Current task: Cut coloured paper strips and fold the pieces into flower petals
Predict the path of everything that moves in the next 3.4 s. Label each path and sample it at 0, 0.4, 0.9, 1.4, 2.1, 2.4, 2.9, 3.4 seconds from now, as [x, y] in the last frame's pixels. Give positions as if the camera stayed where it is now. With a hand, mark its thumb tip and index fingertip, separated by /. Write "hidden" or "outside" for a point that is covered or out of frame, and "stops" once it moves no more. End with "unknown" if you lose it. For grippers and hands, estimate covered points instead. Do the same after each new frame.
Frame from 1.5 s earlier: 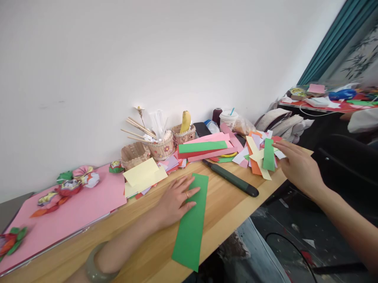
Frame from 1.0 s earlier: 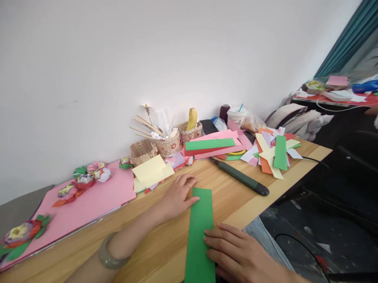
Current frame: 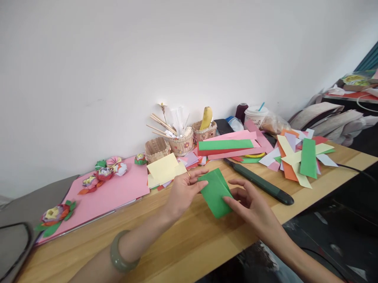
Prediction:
wide green paper strip: [216, 193] [222, 195] [224, 198] [226, 199] [222, 213] [202, 205] [204, 208] [215, 216]
left hand: [213, 181]/[209, 170] [218, 185]/[213, 177] [219, 187]/[215, 179] [220, 189]/[217, 181] [209, 190]/[208, 190] [197, 189]/[198, 189] [194, 189]/[195, 189] [206, 209]/[213, 211]

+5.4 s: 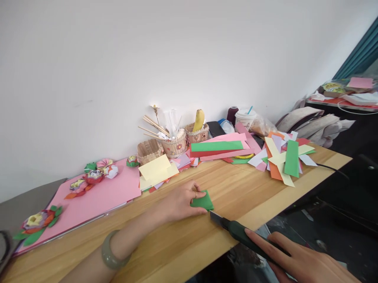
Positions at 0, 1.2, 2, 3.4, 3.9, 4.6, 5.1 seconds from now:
wide green paper strip: [203, 202] [201, 204] [192, 205] [171, 175] stops
dark green utility knife: hidden [238, 222] [227, 178] [239, 189] stops
long creased green paper sheet: [217, 146] [217, 146] [217, 146] [218, 137] [218, 155] [217, 157] [210, 148]
folded red paper strip: [213, 153] [213, 153] [213, 153] [208, 143] [217, 162] [211, 169] [216, 175]
left hand: [206, 214]/[210, 196] [203, 213]/[206, 192] [184, 207]/[187, 197] [166, 178]/[165, 173] [167, 180]/[166, 175] [169, 179]/[167, 174] [173, 174]/[173, 166]

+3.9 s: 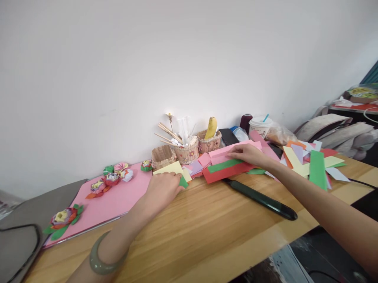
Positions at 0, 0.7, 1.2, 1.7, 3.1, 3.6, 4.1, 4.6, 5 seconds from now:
wide green paper strip: [183, 182] [184, 182] [184, 180] [178, 179] [172, 188] stops
long creased green paper sheet: [232, 164] [232, 166] [225, 157] [244, 238] [234, 212] [235, 211] [235, 211] [237, 212] [239, 212]
folded red paper strip: [232, 171] [226, 178] [237, 186] stops
left hand: [180, 187]/[179, 181] [183, 187]/[180, 181] [187, 182]/[187, 173] [190, 191]/[190, 187] [194, 255]/[198, 260] [195, 255]/[201, 248] [193, 262]/[202, 249] [198, 247]/[207, 242] [200, 254]/[208, 243]
right hand: [227, 158]/[226, 155] [224, 175]/[221, 169] [223, 162]/[233, 162] [239, 257]/[233, 261] [213, 228]/[217, 239] [212, 227]/[216, 237] [212, 227]/[216, 237] [214, 226]/[216, 236] [210, 227]/[217, 234]

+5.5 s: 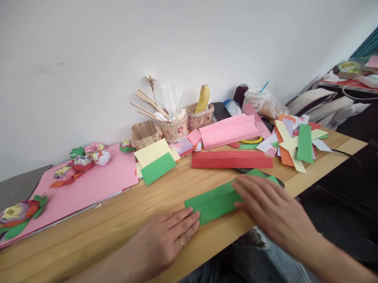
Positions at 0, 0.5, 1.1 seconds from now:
right hand: [236, 207]/[228, 191] [237, 244]/[227, 207] [278, 220]/[265, 194]

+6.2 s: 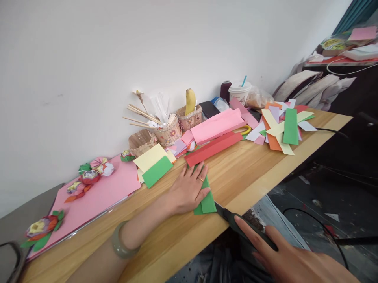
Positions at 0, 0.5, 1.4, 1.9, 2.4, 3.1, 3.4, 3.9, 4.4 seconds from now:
dark green utility knife: [242, 226] [235, 213] [226, 184] [230, 203] [226, 192] [219, 181] [223, 194] [235, 205] [233, 201]
long creased green paper sheet: [206, 194] [207, 195] [206, 195] [206, 206] [206, 204] [205, 209] [206, 228] [210, 231] [209, 231]
left hand: [211, 188]/[208, 166] [210, 188]/[206, 167] [210, 191]/[205, 168] [203, 186]/[196, 166] [204, 186]/[195, 164] [205, 191]/[196, 167] [204, 183]/[204, 173] [209, 195]/[210, 180] [209, 199]/[205, 171]
right hand: [266, 245]/[237, 218] [277, 239]/[231, 203] [240, 198]/[220, 177] [261, 225]/[225, 196] [251, 209]/[222, 184] [235, 195]/[215, 175] [246, 210]/[219, 187] [268, 234]/[231, 199] [264, 223]/[228, 192]

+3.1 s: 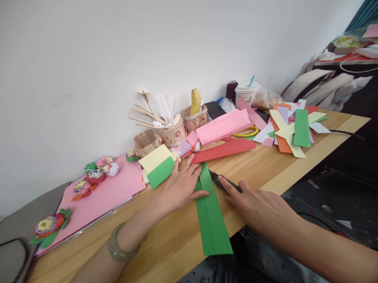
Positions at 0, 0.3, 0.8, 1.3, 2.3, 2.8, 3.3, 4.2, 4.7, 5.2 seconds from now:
dark green utility knife: [226, 184] [231, 197] [246, 210] [243, 205] [249, 160] stops
long creased green paper sheet: [211, 212] [212, 231] [217, 235] [216, 235] [211, 223] [209, 220] [209, 218] [214, 193] [217, 185] [221, 186]
left hand: [211, 194]/[201, 168] [210, 185]/[210, 175] [216, 198]/[217, 182] [215, 201]/[210, 173] [201, 175]/[201, 162] [190, 168]/[196, 161] [192, 175]/[196, 166] [207, 179]/[208, 177] [213, 173]/[213, 170] [212, 171]/[213, 177]
right hand: [243, 199]/[222, 177] [255, 215]/[226, 189] [279, 242]/[239, 203] [275, 230]/[236, 196] [238, 280]/[210, 221] unknown

